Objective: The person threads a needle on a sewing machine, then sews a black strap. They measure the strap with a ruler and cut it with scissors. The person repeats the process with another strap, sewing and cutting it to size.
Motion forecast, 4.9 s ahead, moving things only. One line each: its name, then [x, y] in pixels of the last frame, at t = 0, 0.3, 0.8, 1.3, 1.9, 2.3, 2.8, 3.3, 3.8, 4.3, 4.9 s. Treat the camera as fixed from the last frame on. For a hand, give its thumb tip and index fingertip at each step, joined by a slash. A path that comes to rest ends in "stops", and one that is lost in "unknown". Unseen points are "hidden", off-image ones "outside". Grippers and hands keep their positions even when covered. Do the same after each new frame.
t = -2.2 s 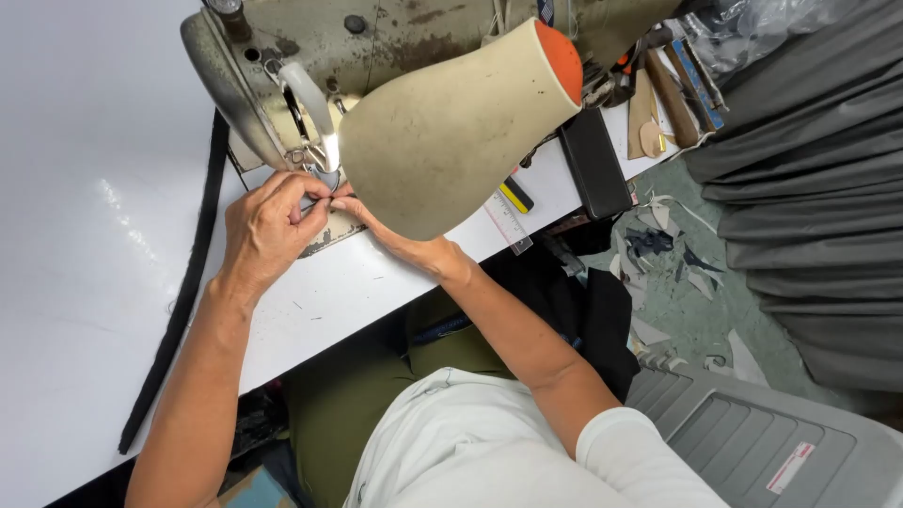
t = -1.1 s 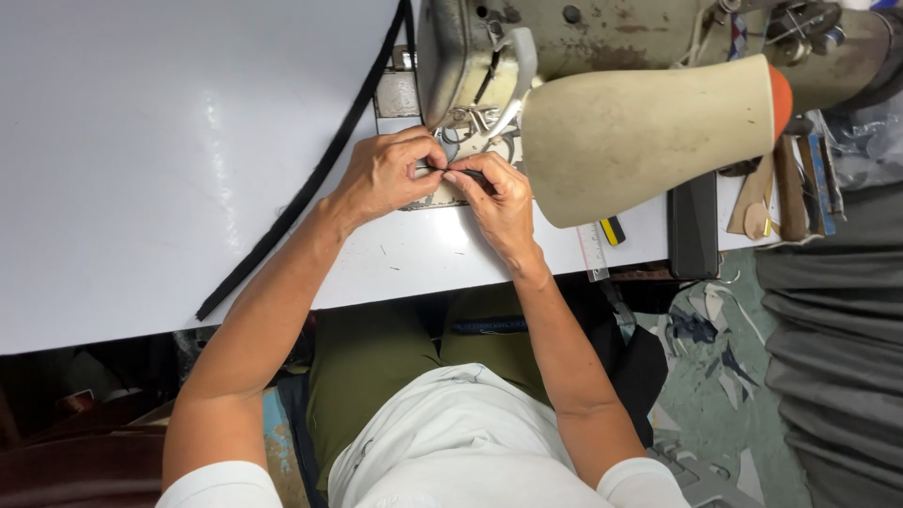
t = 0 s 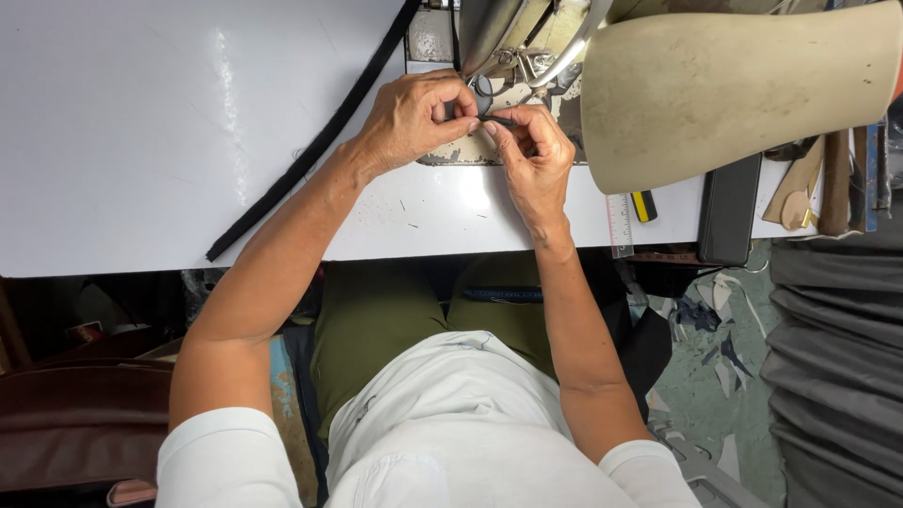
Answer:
thin black strap: [480, 120] [481, 122] [489, 123] [478, 125] [482, 122] [482, 121] [488, 115] [475, 130] [484, 123] [475, 127] [471, 145]
right hand: [488, 123]/[495, 121] [490, 123]/[494, 124] [504, 119]/[498, 133] [484, 126]/[491, 127] [482, 126]/[492, 129] [489, 125]/[496, 129] [502, 123]/[501, 116] [486, 139]/[481, 144] [485, 140]/[492, 112] [480, 129]/[485, 134] [468, 151]/[485, 160]

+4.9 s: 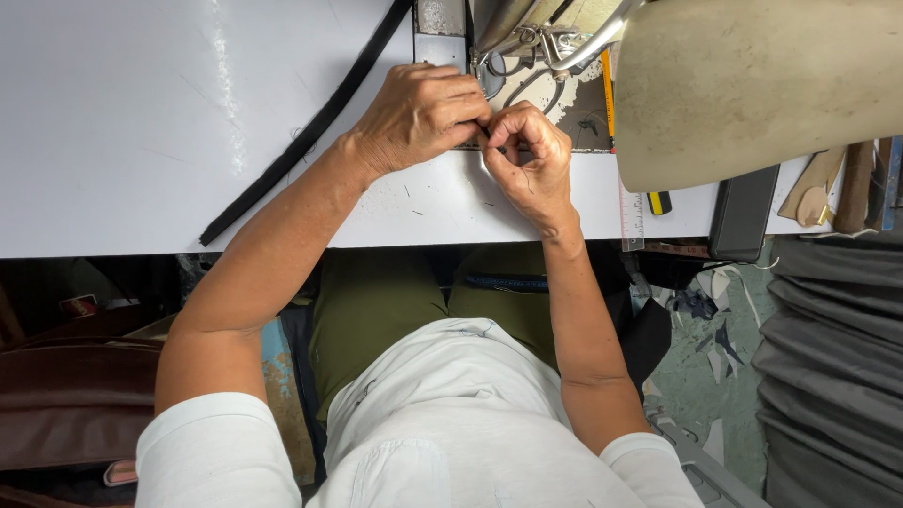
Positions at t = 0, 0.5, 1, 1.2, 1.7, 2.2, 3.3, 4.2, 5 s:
thin black strap: [484, 130] [476, 87] [478, 95] [477, 90] [475, 83] [476, 65] [481, 102] [484, 97] [490, 90]
left hand: [479, 106]/[476, 118] [464, 103]/[457, 142] [487, 137]/[459, 156] [489, 141]/[461, 159] [477, 132]/[452, 157] [479, 117]/[466, 134] [466, 99]/[476, 95] [458, 107]/[482, 80] [489, 97]/[482, 87]
right hand: [480, 137]/[498, 148] [536, 105]/[499, 90] [517, 96]/[482, 110] [512, 96]/[484, 109] [507, 100]/[481, 108] [508, 98]/[486, 104] [499, 104]/[502, 108] [490, 95]/[483, 91] [500, 89]/[497, 84]

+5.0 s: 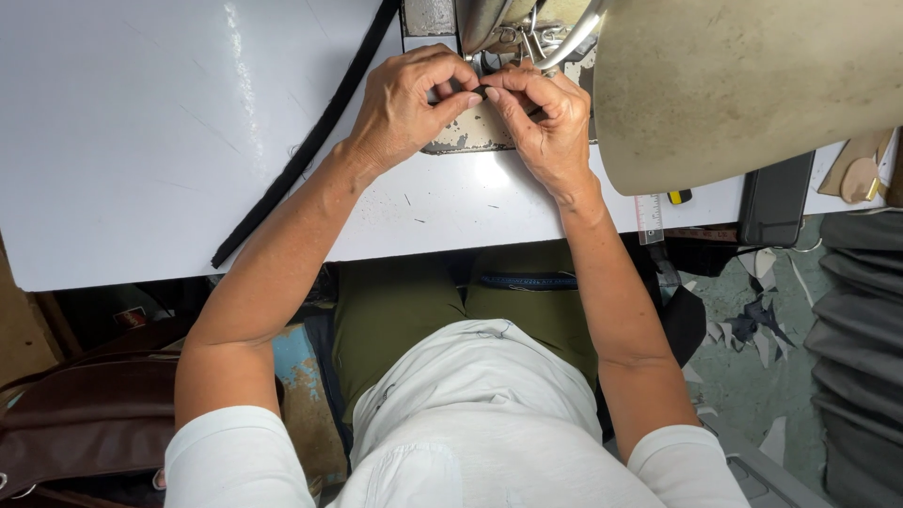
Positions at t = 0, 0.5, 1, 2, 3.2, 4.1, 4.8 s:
thin black strap: [480, 92] [487, 87] [486, 85] [476, 104] [466, 101] [466, 104] [466, 92]
left hand: [480, 98]/[472, 89] [476, 97]/[483, 96] [473, 94]/[477, 97] [478, 96]/[477, 97] [476, 120]/[455, 94] [452, 109]/[451, 112] [438, 78]/[466, 87]
right hand: [489, 90]/[486, 85] [488, 92]/[482, 83] [491, 92]/[486, 85] [478, 106]/[472, 92] [474, 103]/[471, 100] [470, 104]/[468, 100] [465, 123]/[470, 119]

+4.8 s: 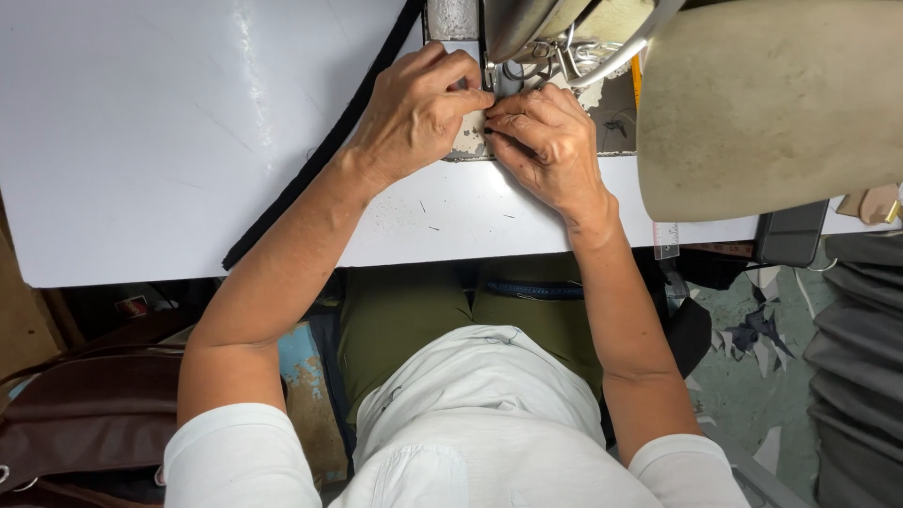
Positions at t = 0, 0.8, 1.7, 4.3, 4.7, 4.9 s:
thin black strap: [488, 96] [488, 105] [485, 95] hidden [336, 144] [418, 253]
left hand: [460, 81]/[488, 92] [481, 118]/[494, 120] [463, 96]/[482, 115] unknown
right hand: [486, 128]/[491, 124] [496, 146]/[490, 138] [491, 135]/[488, 126] [504, 111]/[510, 114] [501, 115]/[500, 91] [447, 181]/[436, 160]

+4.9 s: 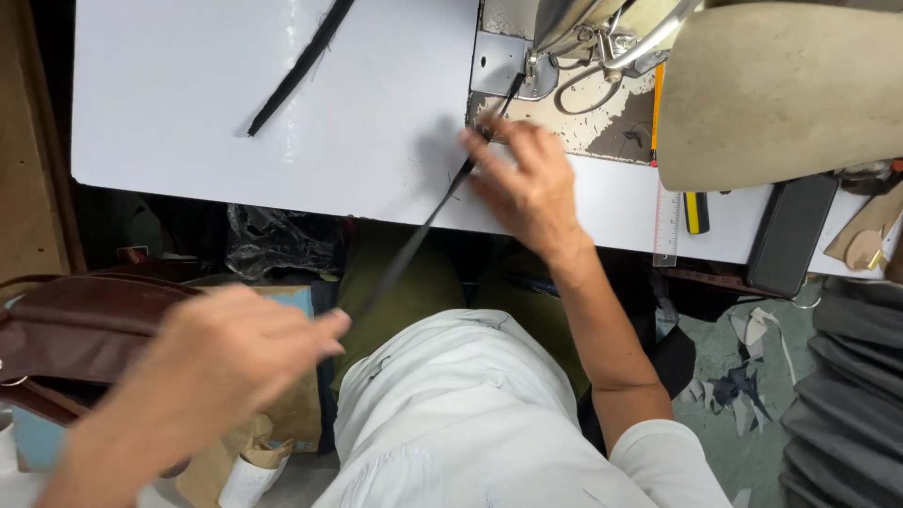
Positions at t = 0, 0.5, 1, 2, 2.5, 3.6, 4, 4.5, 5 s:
thin black strap: [435, 214] [494, 237] [518, 230] [512, 218] [513, 208] [516, 206] [515, 205] [513, 200] [512, 195]
left hand: [307, 357]/[339, 332] [452, 131]/[501, 131] [511, 86]/[503, 103] [519, 109]/[519, 81] [519, 109]/[520, 80] [520, 107]/[521, 80] [518, 106]/[525, 83] [515, 100]/[524, 80] [513, 97]/[523, 77]
right hand: [470, 161]/[466, 134] [483, 218]/[487, 192] [509, 199]/[515, 182] [517, 133]/[519, 121] [516, 129]/[521, 117] [521, 127]/[521, 117] [535, 134]/[522, 119] [539, 135]/[518, 121] [539, 137]/[514, 116]

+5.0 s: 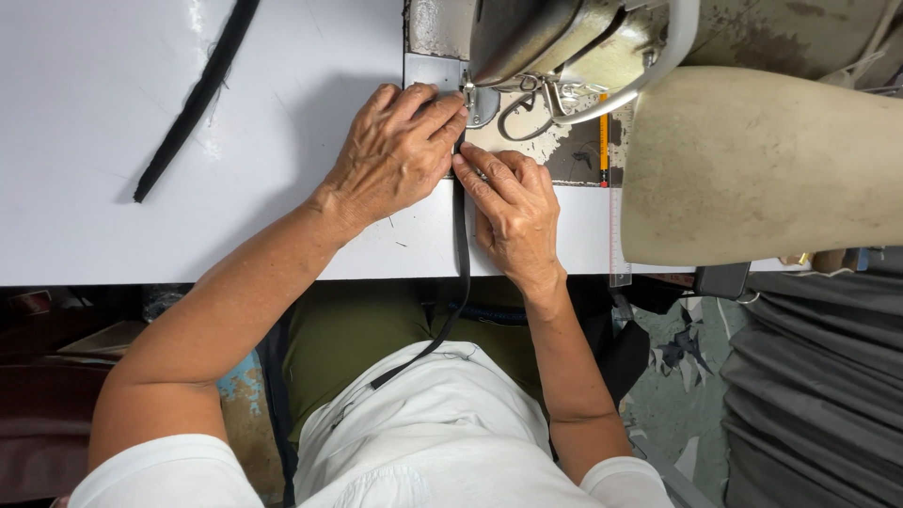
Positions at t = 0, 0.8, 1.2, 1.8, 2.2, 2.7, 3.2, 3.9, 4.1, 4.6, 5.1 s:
thin black strap: [463, 240] [453, 226] [448, 210] [454, 192] [453, 181] [452, 178] [457, 175] [459, 177] [457, 185] [467, 206] [467, 216]
left hand: [453, 131]/[462, 109] [452, 135]/[463, 112] [451, 134]/[461, 113] [449, 134]/[462, 113] [453, 136]/[464, 116] [450, 136]/[462, 113] [446, 137]/[465, 114] [446, 134]/[464, 126] [461, 150]/[459, 146] [432, 168]/[468, 165] [452, 206]/[466, 171]
right hand: [486, 177]/[456, 156] [488, 171]/[458, 156] [483, 177]/[456, 162] [485, 178]/[455, 162] [482, 176]/[455, 161] [485, 175]/[455, 162] [485, 172]/[458, 157] [495, 179]/[466, 164] [486, 261]/[447, 239] [475, 288]/[490, 286] [468, 296]/[479, 303]

